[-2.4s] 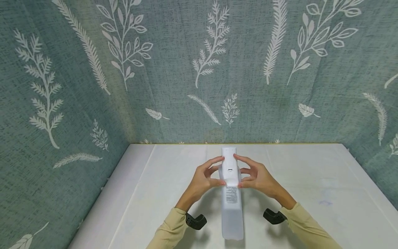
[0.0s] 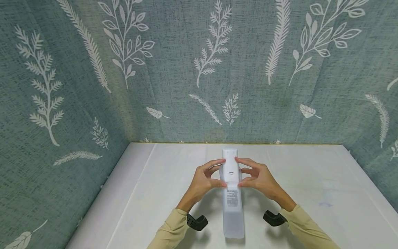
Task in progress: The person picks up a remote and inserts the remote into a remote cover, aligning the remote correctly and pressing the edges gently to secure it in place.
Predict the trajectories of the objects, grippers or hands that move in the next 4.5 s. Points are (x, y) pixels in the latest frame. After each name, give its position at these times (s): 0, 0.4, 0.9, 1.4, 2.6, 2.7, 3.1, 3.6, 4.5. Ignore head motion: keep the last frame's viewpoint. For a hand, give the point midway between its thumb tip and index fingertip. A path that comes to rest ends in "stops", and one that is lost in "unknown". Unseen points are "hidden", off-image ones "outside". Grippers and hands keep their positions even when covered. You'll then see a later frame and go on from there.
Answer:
left hand: (221, 172) (221, 171) (220, 171) (220, 171) (220, 177) (220, 178) (220, 181) (220, 180) (218, 168)

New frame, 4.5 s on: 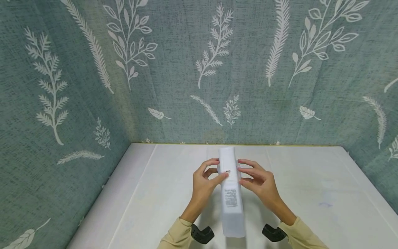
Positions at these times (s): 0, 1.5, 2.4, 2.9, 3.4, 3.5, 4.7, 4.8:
white remote control: (229, 182) (228, 187) (235, 185) (237, 188) (232, 185) (230, 185) (227, 184) (227, 184)
translucent silicone remote cover: (232, 203) (230, 206) (238, 207) (240, 208) (235, 205) (233, 205) (227, 202) (227, 202)
left hand: (219, 168) (219, 166) (221, 176) (222, 175) (221, 170) (218, 169) (219, 166) (218, 165)
right hand: (234, 174) (231, 181) (232, 164) (233, 166) (233, 170) (234, 172) stops

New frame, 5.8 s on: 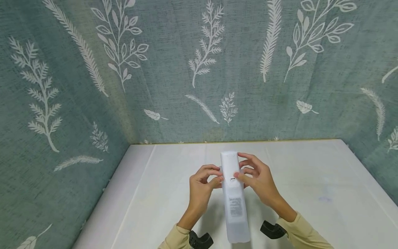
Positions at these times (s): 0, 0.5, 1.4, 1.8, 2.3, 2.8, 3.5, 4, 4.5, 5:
white remote control: (233, 190) (232, 194) (225, 189) (227, 192) (231, 190) (231, 189) (232, 189) (232, 189) (233, 194) (234, 195)
translucent silicone remote cover: (236, 207) (234, 210) (224, 205) (227, 207) (233, 205) (231, 203) (235, 204) (231, 203) (235, 208) (237, 210)
right hand: (231, 164) (228, 169) (231, 180) (231, 179) (233, 172) (233, 169) (232, 168) (232, 169) (227, 172) (228, 175)

